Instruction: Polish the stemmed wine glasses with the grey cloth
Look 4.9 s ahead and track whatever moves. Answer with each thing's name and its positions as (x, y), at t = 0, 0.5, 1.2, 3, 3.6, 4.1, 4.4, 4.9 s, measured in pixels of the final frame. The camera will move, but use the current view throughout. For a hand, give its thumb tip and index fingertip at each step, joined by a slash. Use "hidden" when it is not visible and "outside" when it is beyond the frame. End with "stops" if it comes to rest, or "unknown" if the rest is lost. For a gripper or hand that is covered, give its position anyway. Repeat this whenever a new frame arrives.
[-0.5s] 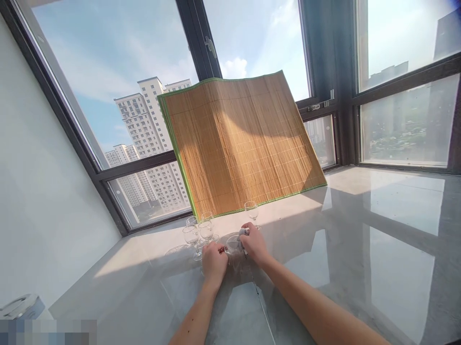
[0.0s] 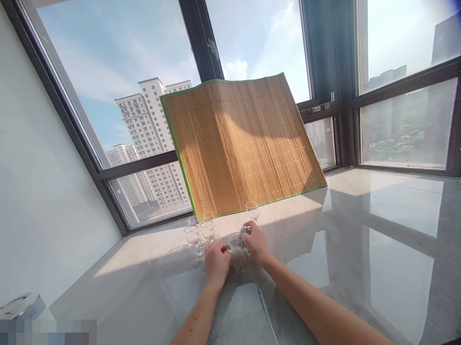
grey cloth: (245, 233) (245, 231) (237, 239) (257, 230) (261, 228) (257, 224) (230, 239) (241, 234)
stemmed wine glass: (235, 244) (235, 242) (237, 229) (254, 223) (259, 219) stops
stemmed wine glass: (207, 234) (207, 234) (207, 234) (207, 234) (207, 232) (206, 232) (216, 233) (225, 230)
left hand: (222, 252)/(230, 251) (223, 250)/(228, 247) (231, 246)/(232, 239) (209, 244)/(203, 236) (209, 244)/(203, 238) (213, 244)/(206, 239) (226, 246)/(228, 244) (231, 241)/(233, 241)
right hand: (246, 237)/(243, 230) (249, 228)/(249, 225) (240, 244)/(239, 231) (251, 234)/(262, 222) (256, 235)/(269, 222) (254, 231)/(266, 215) (238, 246)/(236, 224) (248, 241)/(247, 219)

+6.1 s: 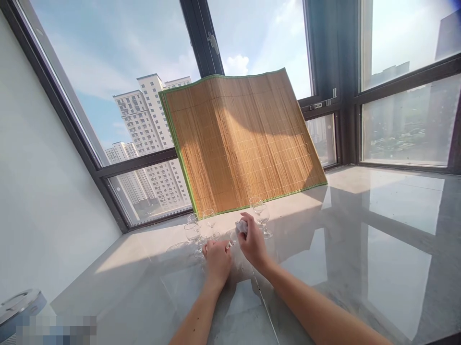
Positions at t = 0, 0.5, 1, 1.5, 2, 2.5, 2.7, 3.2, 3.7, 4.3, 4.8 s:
grey cloth: (241, 226) (242, 227) (242, 229) (238, 235) (238, 231) (236, 229) (243, 226) (244, 227) (242, 238) (224, 239) (218, 242)
stemmed wine glass: (233, 235) (235, 244) (231, 240) (225, 237) (222, 232) (230, 240) (235, 243) (230, 235) (232, 241) hidden hidden
left hand: (226, 248)/(232, 250) (220, 244)/(227, 242) (220, 241)/(221, 248) (218, 241)/(213, 234) (217, 246)/(216, 242) (222, 252)/(229, 249) (219, 251)/(227, 250) (217, 247)/(221, 240) (220, 248)/(226, 247) unknown
right hand: (244, 233)/(241, 216) (248, 231)/(248, 217) (243, 236)/(242, 218) (239, 241)/(237, 223) (240, 231)/(242, 216) (243, 236)/(237, 217) (249, 230)/(247, 214) (247, 231)/(246, 217) (241, 240)/(242, 225) (229, 245)/(225, 230) (226, 250)/(218, 235)

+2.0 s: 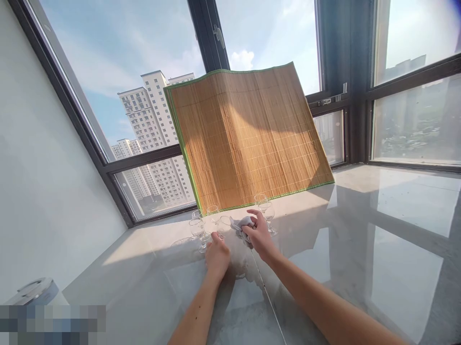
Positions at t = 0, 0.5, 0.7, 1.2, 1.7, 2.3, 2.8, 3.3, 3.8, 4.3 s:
grey cloth: (242, 227) (240, 226) (247, 223) (249, 224) (246, 234) (229, 234) (223, 237) (212, 233) (219, 224) (224, 228)
stemmed wine glass: (225, 228) (234, 236) (239, 239) (234, 231) (236, 237) hidden hidden hidden (270, 227) (270, 227)
left hand: (221, 242)/(219, 238) (226, 248)/(233, 245) (223, 247)/(231, 246) (221, 243)/(225, 236) (224, 243)/(230, 243) unknown
right hand: (244, 227)/(246, 213) (247, 232)/(242, 214) (253, 226)/(252, 210) (252, 227)/(251, 213) (245, 236)/(246, 222) (234, 241)/(231, 225) (231, 246)/(224, 230) (216, 238)/(212, 226) (226, 230)/(222, 216) (228, 230)/(227, 219)

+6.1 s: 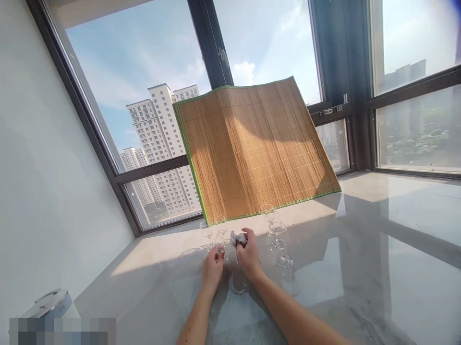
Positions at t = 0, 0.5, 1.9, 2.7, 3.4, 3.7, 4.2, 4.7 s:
grey cloth: (238, 239) (248, 254) (251, 239) (240, 251) (243, 253) (244, 250) stops
stemmed wine glass: (225, 241) (235, 254) (253, 218) stops
stemmed wine glass: (220, 225) (220, 225) (220, 225) (220, 225) (225, 228) (229, 231) (236, 237) (238, 235)
left hand: (223, 252)/(224, 250) (224, 255)/(226, 251) (250, 238)/(250, 240) (229, 241)/(219, 234) (235, 240)/(228, 234) unknown
right hand: (241, 243)/(242, 232) (255, 254)/(244, 242) (258, 242)/(251, 229) (248, 254)/(242, 241) (248, 257)/(243, 244) (250, 254)/(245, 242) (251, 252)/(246, 240) (250, 252)/(247, 235)

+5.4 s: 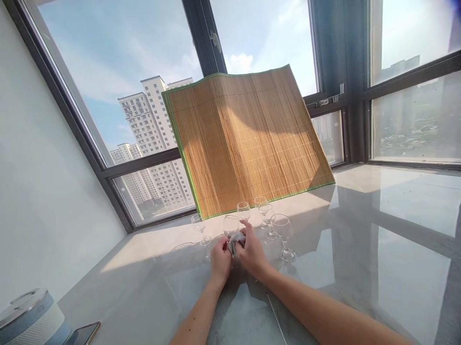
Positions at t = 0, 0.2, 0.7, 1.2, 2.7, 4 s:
grey cloth: (237, 241) (232, 238) (242, 228) (242, 230) (243, 237) (242, 238)
stemmed wine glass: (230, 228) (229, 238) (233, 243) (237, 244) (233, 245) (233, 244)
left hand: (231, 244)/(233, 249) (226, 246)/(228, 252) (220, 248)/(224, 244) (223, 253)/(229, 248) (220, 252)/(224, 248) (218, 253)/(222, 246)
right hand: (241, 243)/(240, 223) (240, 242)/(237, 220) (248, 232)/(244, 213) (248, 232)/(243, 212) (244, 242)/(244, 225) (245, 243)/(241, 226)

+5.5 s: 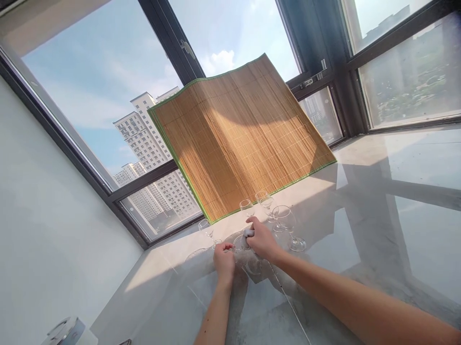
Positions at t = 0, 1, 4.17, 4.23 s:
grey cloth: (248, 235) (247, 238) (225, 264) (224, 264)
stemmed wine glass: (241, 244) (241, 246) (238, 228) hidden
right hand: (253, 241)/(246, 224) (254, 242)/(246, 227) (237, 268)/(223, 250) (237, 268)/(223, 251)

